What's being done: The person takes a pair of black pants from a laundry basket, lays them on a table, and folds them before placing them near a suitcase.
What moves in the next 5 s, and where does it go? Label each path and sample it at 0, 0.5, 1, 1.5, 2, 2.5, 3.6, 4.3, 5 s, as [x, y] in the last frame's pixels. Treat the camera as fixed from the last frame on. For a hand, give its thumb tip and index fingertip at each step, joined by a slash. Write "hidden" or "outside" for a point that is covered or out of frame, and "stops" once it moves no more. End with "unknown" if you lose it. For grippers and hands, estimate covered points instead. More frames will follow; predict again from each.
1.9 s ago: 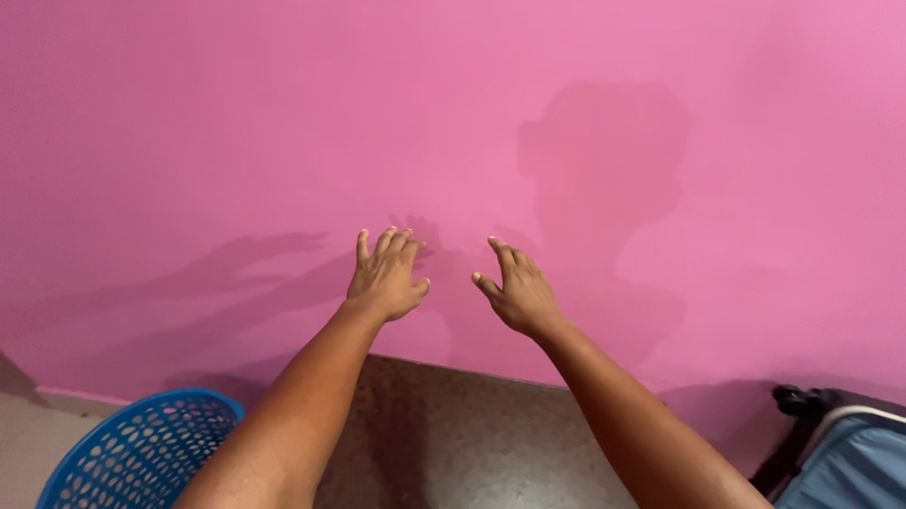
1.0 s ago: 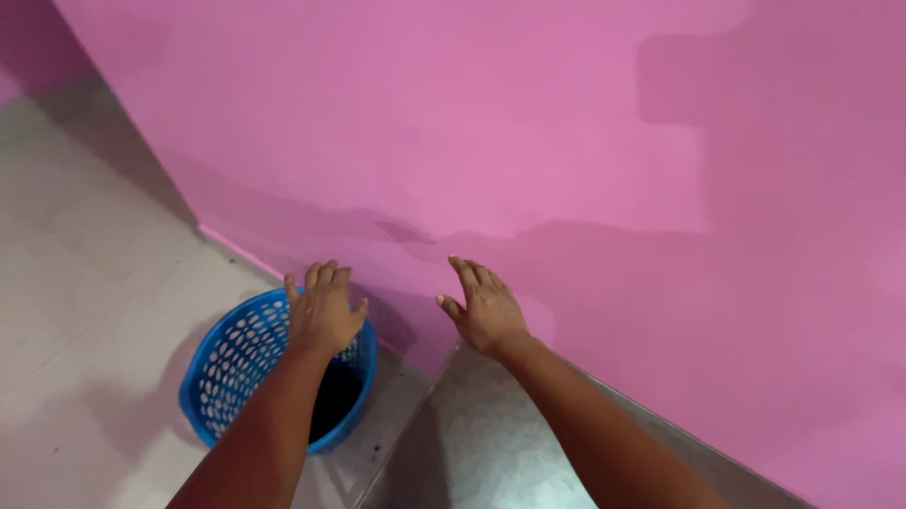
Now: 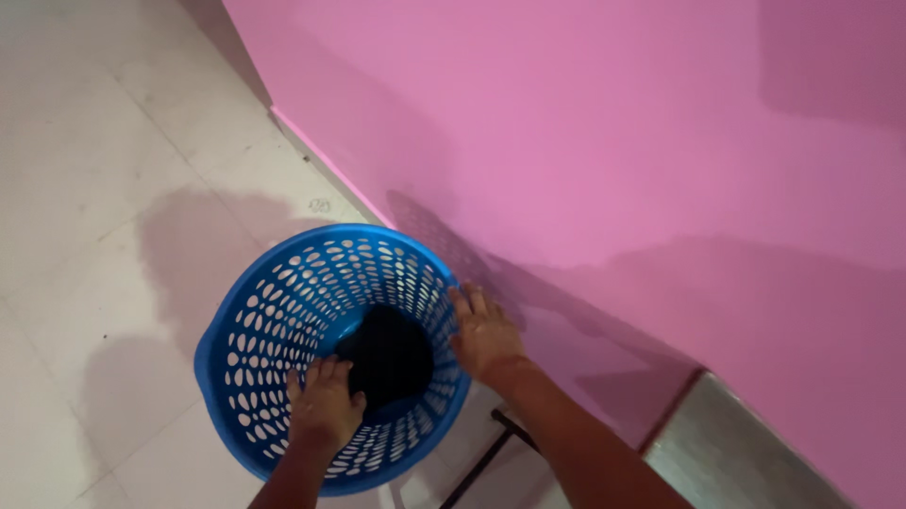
left hand: [360, 395]/[346, 362] [365, 385]/[354, 358] [368, 385]/[359, 364] [388, 325]/[377, 293] [407, 291]/[407, 250] [430, 284]/[442, 266] [357, 335]/[369, 305] [365, 317]/[378, 309] [369, 247]/[377, 231]
right hand: [454, 338]/[456, 287] [429, 278]/[446, 265] [427, 274]/[435, 259] [428, 288]/[446, 248] [429, 270]/[459, 232] [443, 269]/[464, 243] [390, 330]/[416, 306] [385, 355]/[416, 328] [384, 357]/[417, 327]

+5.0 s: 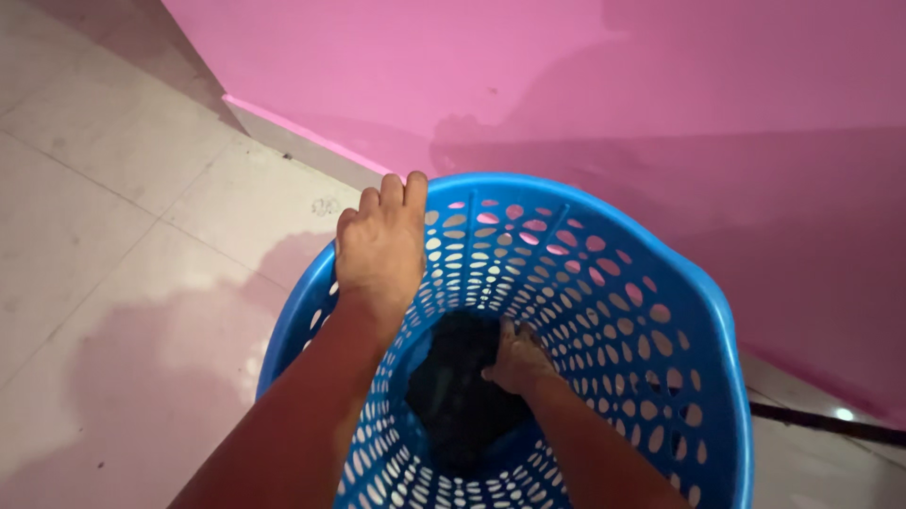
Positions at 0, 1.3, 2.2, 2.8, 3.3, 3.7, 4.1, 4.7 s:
black pants: [462, 392] [451, 394] [463, 346] outside hidden hidden hidden hidden
left hand: [408, 229]/[412, 194] [413, 213]/[400, 187] [415, 225]/[418, 169] [586, 427]/[547, 305] unknown
right hand: [486, 375]/[512, 315] [475, 393]/[502, 335] [485, 332]/[484, 321] [698, 360]/[685, 311] unknown

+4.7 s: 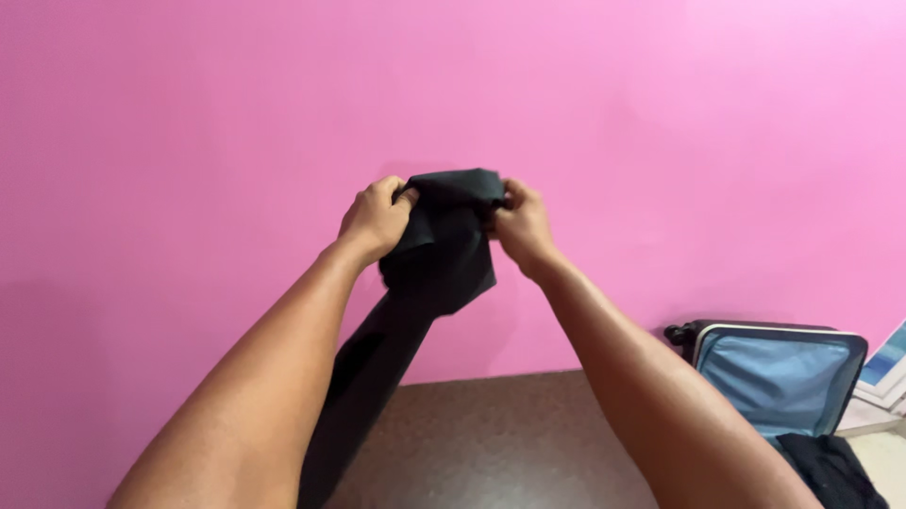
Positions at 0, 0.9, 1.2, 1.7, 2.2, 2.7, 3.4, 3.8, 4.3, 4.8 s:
black pants: [403, 304] [457, 371] [444, 411] [408, 447] [382, 473] [378, 489] [432, 411] [465, 405] [492, 390] [513, 371]
left hand: [415, 189]/[408, 198] [456, 267]/[454, 270] [464, 324]/[464, 321] [448, 353]/[442, 350] [330, 466]/[329, 445] [324, 480]/[324, 475] [431, 368]/[423, 363] [486, 371]/[468, 371] [515, 304]/[509, 321] [511, 303]/[507, 305]
right hand: [489, 209]/[481, 189] [530, 296]/[523, 281] [514, 366]/[508, 326] [518, 356]/[517, 342] [492, 377]/[491, 363] [427, 421]/[421, 407] [454, 395]/[455, 386] [503, 322]/[508, 319] [509, 341]/[511, 322] [554, 286]/[569, 271]

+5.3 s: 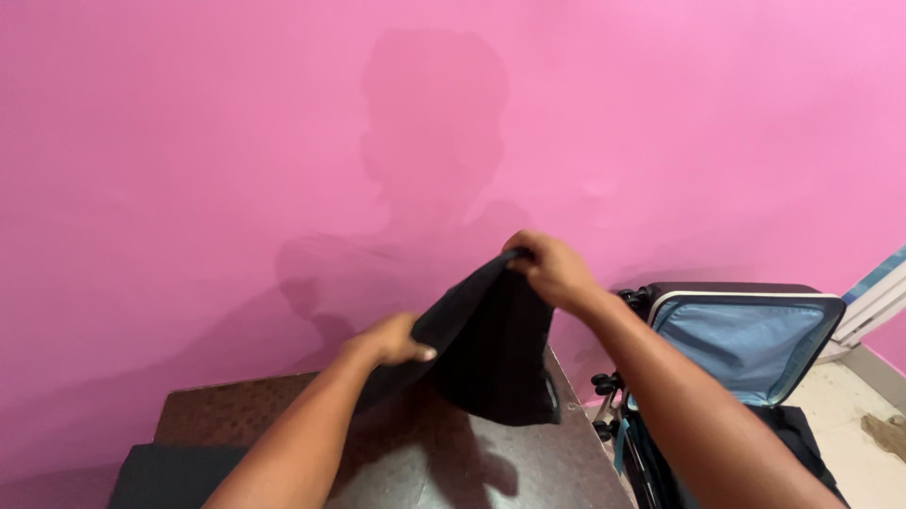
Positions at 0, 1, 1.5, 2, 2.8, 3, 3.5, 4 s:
black pants: [474, 353] [445, 374] [456, 415] [459, 436] [457, 438] [450, 433] stops
left hand: [429, 355]/[430, 325] [428, 376]/[413, 370] [494, 480]/[487, 459] [440, 447]/[445, 438] [279, 478]/[260, 461] [298, 507]/[286, 474] [289, 424]/[278, 413] [207, 478]/[150, 495]
right hand: [514, 266]/[510, 252] [572, 322]/[568, 318] [626, 435]/[623, 428] [561, 450]/[568, 436] [463, 480]/[472, 445] [456, 483]/[472, 448] [448, 486]/[471, 447] [457, 491]/[465, 446]

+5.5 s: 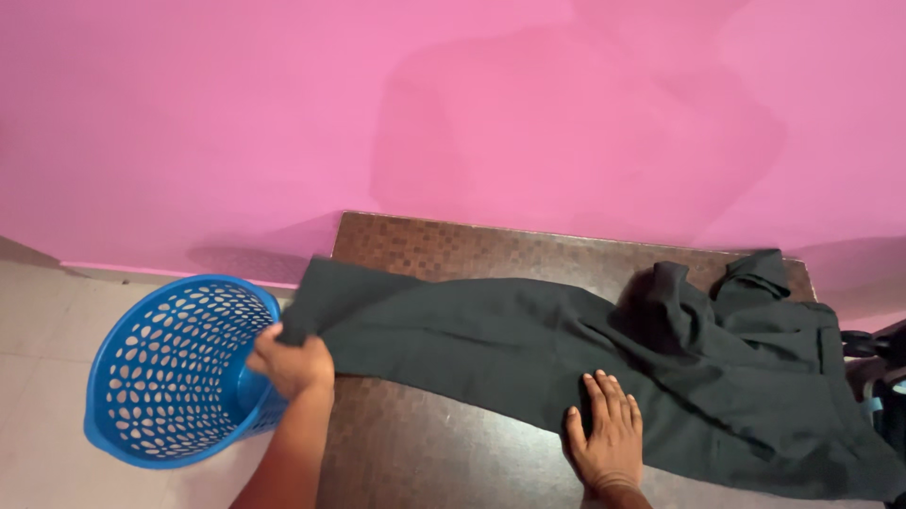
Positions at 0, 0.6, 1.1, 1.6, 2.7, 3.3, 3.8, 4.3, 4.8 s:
black pants: [602, 361] [600, 363] [601, 386] [598, 395] [663, 396] [628, 378] [609, 375] [605, 375] [583, 366]
left hand: [312, 336]/[278, 327] [440, 381]/[420, 332] [427, 375]/[387, 334] [538, 390]/[525, 338] [646, 280]/[631, 276] [569, 283]/[540, 264] [615, 272]/[601, 246] [573, 242]/[553, 243] [507, 255]/[473, 239]
right hand: [575, 409]/[590, 374] [584, 423]/[593, 378] [588, 412]/[614, 375] [639, 426]/[660, 400] [743, 418]/[787, 404] [748, 416]/[788, 400] [748, 412]/[784, 397] [745, 407]/[781, 393] [746, 400]/[781, 386]

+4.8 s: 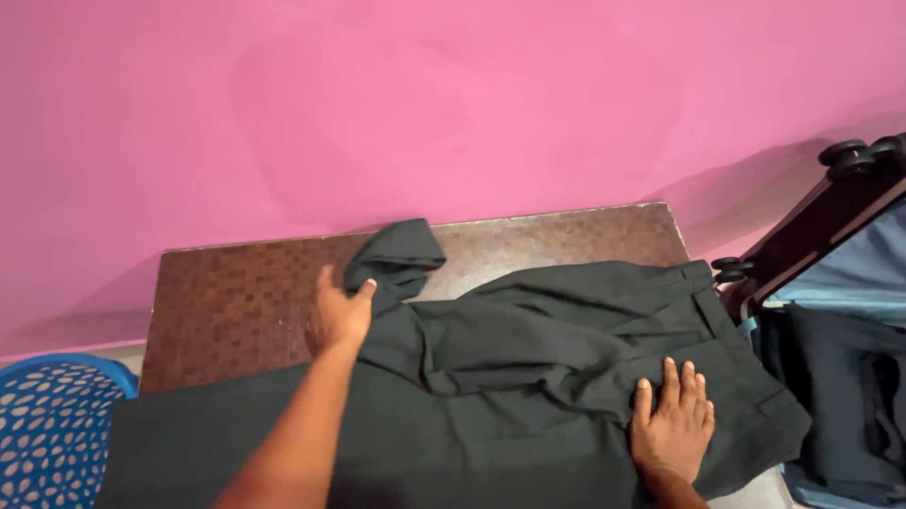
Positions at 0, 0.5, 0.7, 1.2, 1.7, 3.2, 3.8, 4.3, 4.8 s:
black pants: [474, 389] [478, 390] [477, 392] [486, 383] [496, 374] [468, 378] [461, 382] [460, 364] [449, 372]
left hand: [369, 281]/[330, 269] [361, 352]/[342, 338] [420, 356]/[388, 321] [408, 364]/[372, 327] [411, 369]/[382, 332] [293, 336]/[294, 317] [156, 404]/[118, 408] [237, 420]/[193, 411] [221, 425]/[155, 413]
right hand: [642, 383]/[672, 360] [638, 379]/[669, 356] [635, 382]/[667, 357] [598, 296]/[604, 270] [604, 238]/[620, 211] [467, 417]/[470, 369] [471, 413]/[477, 367] [474, 408]/[475, 367] [355, 337]/[352, 313]

